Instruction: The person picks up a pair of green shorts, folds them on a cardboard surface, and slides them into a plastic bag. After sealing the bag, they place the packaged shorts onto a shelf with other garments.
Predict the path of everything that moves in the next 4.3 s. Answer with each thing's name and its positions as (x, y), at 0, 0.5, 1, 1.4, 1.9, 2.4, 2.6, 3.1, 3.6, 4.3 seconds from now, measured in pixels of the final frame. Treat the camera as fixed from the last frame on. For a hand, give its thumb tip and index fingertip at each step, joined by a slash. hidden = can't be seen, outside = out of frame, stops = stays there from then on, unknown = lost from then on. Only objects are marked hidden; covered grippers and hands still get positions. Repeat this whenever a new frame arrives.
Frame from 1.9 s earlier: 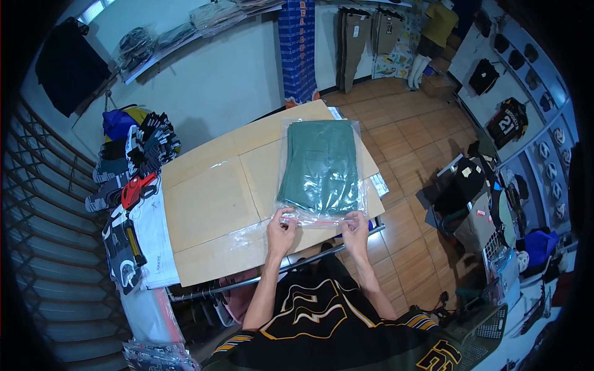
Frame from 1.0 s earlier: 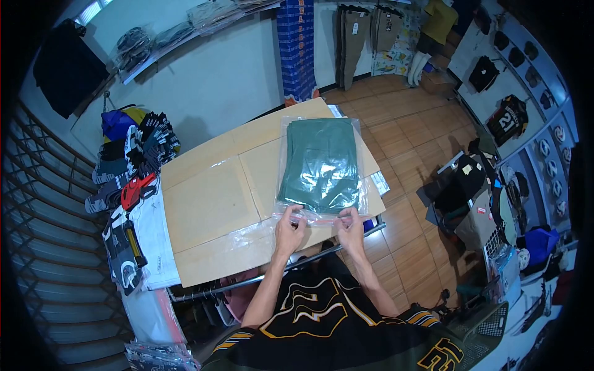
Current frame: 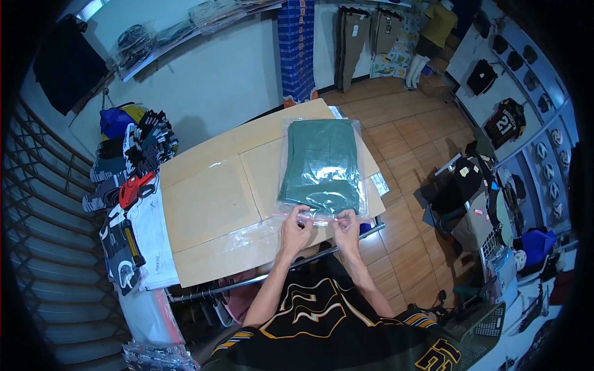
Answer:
green shorts packed in a clear zip bag: (321, 170) (322, 172) (321, 170) (351, 193) (421, 219) (433, 192) (431, 167) (405, 118) (364, 81) (312, 61)
left hand: (311, 219)/(306, 209) (277, 218)/(266, 210) (281, 193)/(270, 188) (328, 196)/(311, 192) (420, 198)/(411, 187) (438, 168)/(431, 159) (432, 142)/(425, 135) (401, 100)/(391, 96) (359, 71)/(350, 72) (305, 59)/(295, 62)
right hand: (331, 220)/(339, 216) (366, 222)/(378, 218) (356, 195)/(371, 188) (392, 209)/(393, 198) (449, 225)/(446, 217) (454, 192)/(447, 196) (450, 166)/(445, 169) (423, 113)/(418, 113) (375, 68)/(367, 70) (316, 44)/(308, 46)

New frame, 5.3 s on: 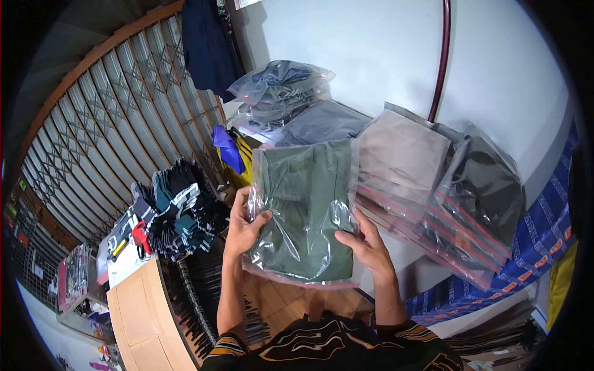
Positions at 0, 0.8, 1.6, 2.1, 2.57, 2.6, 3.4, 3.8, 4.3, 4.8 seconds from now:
green shorts packed in a clear zip bag: (302, 211) (325, 127) (325, 126) (325, 126) (325, 126) (325, 126) hidden hidden hidden hidden
left hand: (271, 213)/(260, 190) (299, 114)/(299, 100) (281, 135)/(276, 128) (290, 288)/(286, 287) (316, 336)/(311, 332) (312, 340)/(308, 337) outside outside outside outside
right hand: (336, 234)/(341, 206) (318, 156)/(335, 145) (306, 238)/(312, 235) (331, 285)/(336, 276) (358, 326)/(361, 326) (358, 328)/(361, 327) outside outside outside unknown

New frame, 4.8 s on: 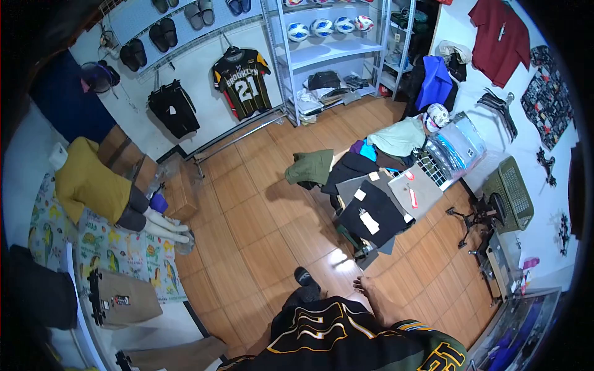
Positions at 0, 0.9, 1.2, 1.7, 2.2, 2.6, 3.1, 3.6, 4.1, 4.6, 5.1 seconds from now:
olive green shorts with tags: (311, 167) (311, 167) (310, 170) (314, 166) (314, 154) (308, 140) (325, 208) (322, 345) outside (444, 368) outside
left hand: (279, 307)/(279, 311) (256, 247)/(257, 251) (257, 218)/(256, 222) (268, 196)/(266, 200) (264, 194)/(264, 195) (265, 173)/(266, 171) (322, 214)/(335, 210) (327, 334)/(349, 334) (389, 367)/outside (439, 370)/outside outside
right hand: (360, 277)/(356, 276) (330, 186)/(328, 191) (327, 184)/(321, 192) (326, 185)/(323, 188) (327, 169)/(329, 171) (332, 159)/(333, 165) (331, 219)/(347, 222) (326, 336)/(343, 344) outside outside outside

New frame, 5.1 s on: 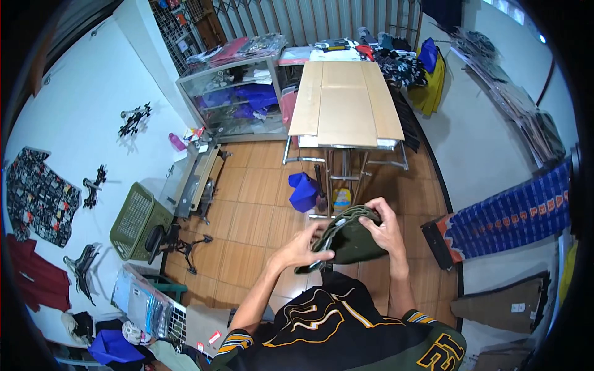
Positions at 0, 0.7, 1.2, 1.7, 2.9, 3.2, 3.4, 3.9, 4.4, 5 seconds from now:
olive green shorts with tags: (348, 238) (340, 124) (328, 112) (332, 109) (332, 85) (329, 79) (329, 80) (332, 83) (334, 76) (333, 73)
left hand: (331, 252)/(326, 228) (317, 134)/(315, 131) (275, 111)/(275, 105) (256, 132)/(258, 131) (331, 81)/(332, 81) (333, 79)/(331, 81) (333, 76)/(332, 78) (343, 75)/(341, 77) (341, 69)/(340, 69) (341, 69)/(339, 69)
right hand: (361, 219)/(368, 211) (390, 121)/(396, 117) (361, 104)/(372, 101) (332, 113)/(349, 110) (322, 87)/(336, 84) (324, 80)/(335, 78) (333, 87)/(339, 86) (332, 104)/(339, 107) (335, 97)/(343, 99) (335, 97)/(343, 99)

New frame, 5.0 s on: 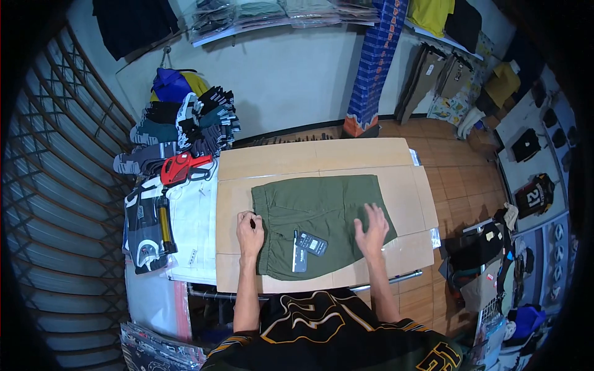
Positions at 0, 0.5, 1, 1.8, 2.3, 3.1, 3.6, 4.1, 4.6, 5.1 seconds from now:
olive green shorts with tags: (320, 224) (319, 225) (321, 224) (277, 266) (283, 229) (282, 226) (275, 211) stops
cardboard folding board: (323, 211) (324, 212) (329, 212) (305, 208) (326, 209) (318, 210) stops
left hand: (257, 217)/(255, 222) (258, 217)/(255, 221) (254, 225)/(251, 222) (236, 261)/(234, 258) (268, 254)/(262, 248) (304, 251)/(278, 232) (293, 211)/(266, 194) (297, 214)/(275, 190) (251, 242)/(249, 235) (180, 300)/(171, 298)
right hand: (360, 221)/(369, 206) (425, 214)/(441, 214) (468, 223)/(451, 207) (294, 249)/(298, 227) (356, 238)/(351, 253) (293, 211)/(295, 192) (297, 233)/(311, 213) (302, 242)/(312, 222) (300, 239)/(313, 217) (288, 213)/(294, 189)

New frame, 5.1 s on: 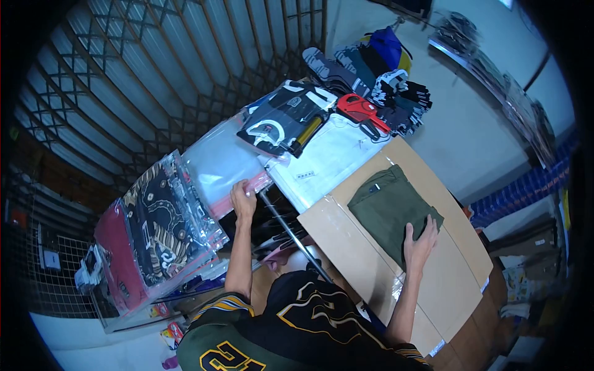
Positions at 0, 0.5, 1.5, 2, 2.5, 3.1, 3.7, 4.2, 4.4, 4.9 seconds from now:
empty clear plastic zip bag: (223, 167) (223, 169) (223, 167) (230, 168) (375, 237) (449, 298) (484, 318) (469, 325) stops
left hand: (252, 189)/(246, 181) (248, 191)/(244, 187) (238, 184)/(237, 184) (254, 178)/(256, 178) (393, 239)/(401, 234) (440, 325)/(452, 321) (476, 300)/(480, 296) (484, 297)/(484, 290) (485, 295)/(484, 287) (486, 288)/(485, 285)

